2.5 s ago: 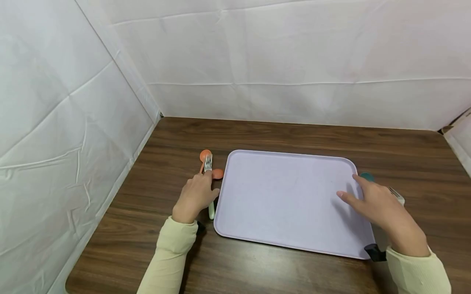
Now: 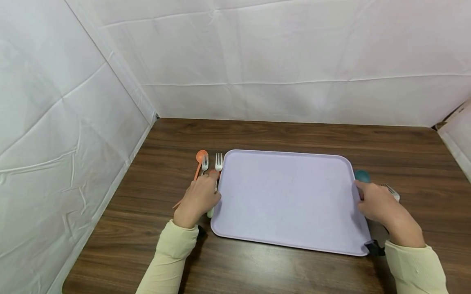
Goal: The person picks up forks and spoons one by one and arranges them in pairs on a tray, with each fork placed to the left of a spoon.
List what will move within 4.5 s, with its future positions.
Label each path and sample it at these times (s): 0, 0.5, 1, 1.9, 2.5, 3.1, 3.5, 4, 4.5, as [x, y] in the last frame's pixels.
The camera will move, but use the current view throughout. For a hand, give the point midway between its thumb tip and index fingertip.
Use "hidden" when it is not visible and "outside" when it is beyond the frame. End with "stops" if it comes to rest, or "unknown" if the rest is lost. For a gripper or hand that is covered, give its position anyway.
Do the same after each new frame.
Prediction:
fork with green handle: [215, 185] [219, 184] [224, 186] [227, 191] stops
left hand: [219, 185] [224, 180] [227, 186] [230, 189] [226, 179] [220, 179] [214, 182] [209, 183] [201, 189]

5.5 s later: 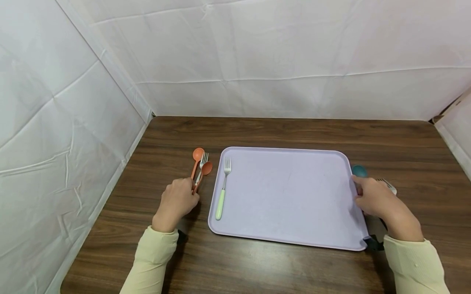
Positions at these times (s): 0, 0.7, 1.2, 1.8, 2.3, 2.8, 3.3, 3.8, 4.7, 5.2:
orange plastic spoon: [196, 189] [199, 188] [203, 186] [208, 184] [213, 184] [216, 184] [221, 185] [225, 187] [235, 187] [235, 187]
left hand: [196, 193] [199, 191] [204, 188] [210, 186] [215, 183] [217, 185] [223, 185] [225, 187] [234, 188] [237, 185]

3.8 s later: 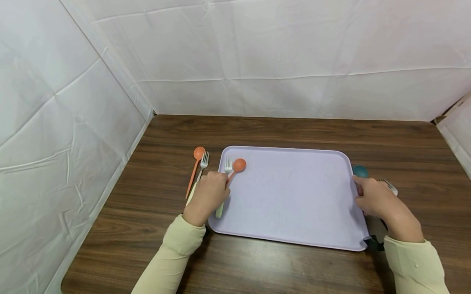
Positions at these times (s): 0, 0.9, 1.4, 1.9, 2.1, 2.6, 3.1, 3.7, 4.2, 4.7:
orange plastic spoon: [225, 186] [236, 186] stops
left hand: [226, 186] [235, 188] [237, 184] [231, 182] [228, 181] [222, 181] [219, 180] [213, 179] [209, 180] [205, 184]

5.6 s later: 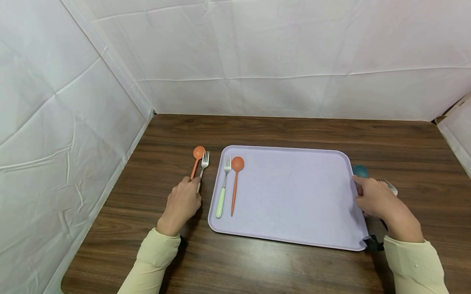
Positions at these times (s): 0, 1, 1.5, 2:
fork with pale yellow handle: [199, 180] [205, 178] [209, 178] [214, 177]
left hand: [202, 185] [207, 184] [211, 184] [217, 184]

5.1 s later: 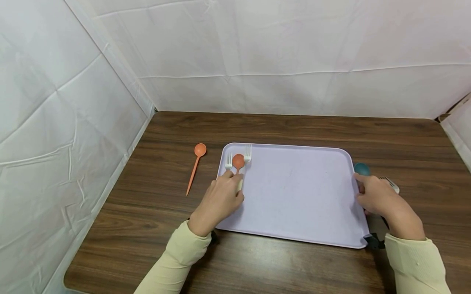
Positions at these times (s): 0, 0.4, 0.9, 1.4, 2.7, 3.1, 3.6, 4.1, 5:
fork with pale yellow handle: [242, 176] [246, 176] [251, 179] [255, 181] [269, 189] [271, 190] [270, 190] [274, 190] [275, 190]
left hand: [242, 185] [245, 186] [249, 189] [252, 193] [267, 200] [269, 201] [270, 205] [273, 204] [262, 188]

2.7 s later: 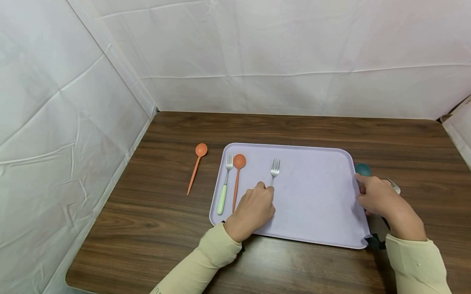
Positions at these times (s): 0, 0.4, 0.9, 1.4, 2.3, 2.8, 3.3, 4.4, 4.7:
left hand: [267, 200] [269, 201] [271, 205] [274, 204] [262, 188] [251, 179] [239, 177] [222, 171] [220, 170]

